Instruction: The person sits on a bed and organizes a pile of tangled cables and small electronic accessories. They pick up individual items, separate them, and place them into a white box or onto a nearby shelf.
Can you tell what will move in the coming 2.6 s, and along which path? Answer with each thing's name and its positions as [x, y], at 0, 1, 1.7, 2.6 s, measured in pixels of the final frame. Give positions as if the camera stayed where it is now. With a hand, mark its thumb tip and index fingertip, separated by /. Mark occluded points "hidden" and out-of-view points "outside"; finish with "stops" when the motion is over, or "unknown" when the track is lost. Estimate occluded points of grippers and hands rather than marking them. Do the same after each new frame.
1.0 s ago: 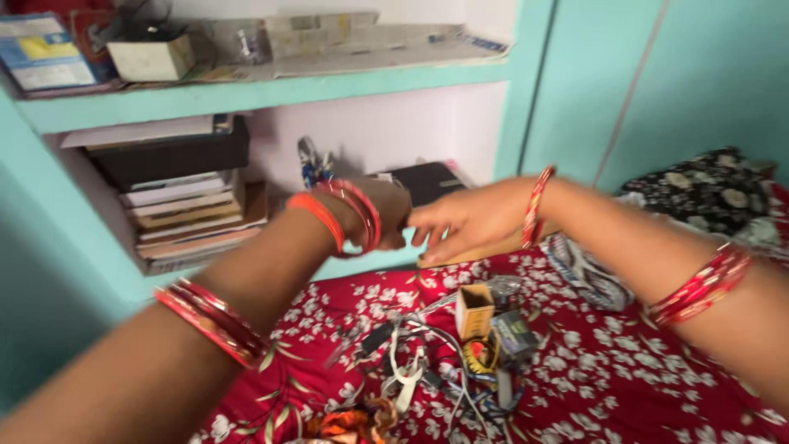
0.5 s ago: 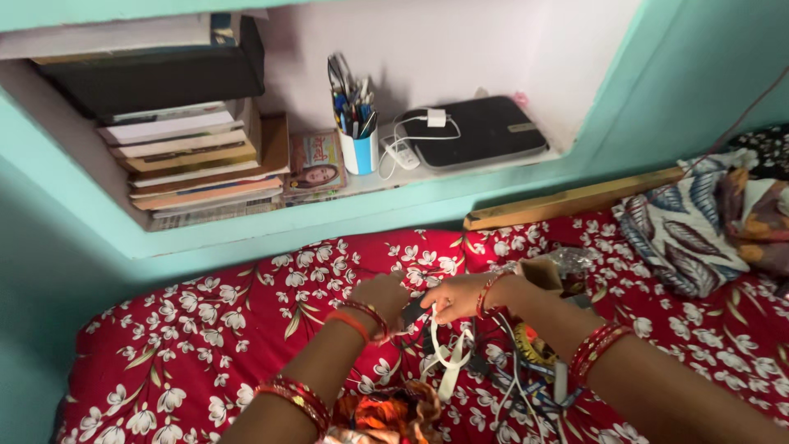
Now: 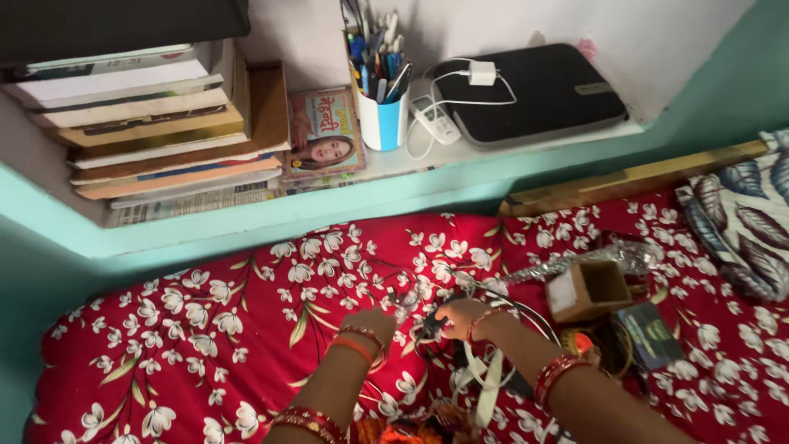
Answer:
clear plastic strip-shaped case: [402, 307] [356, 275] hidden hidden
left hand: [383, 337]/[387, 325] [360, 267]/[364, 259] outside outside
right hand: [446, 331]/[439, 315] [357, 232]/[350, 220] unknown

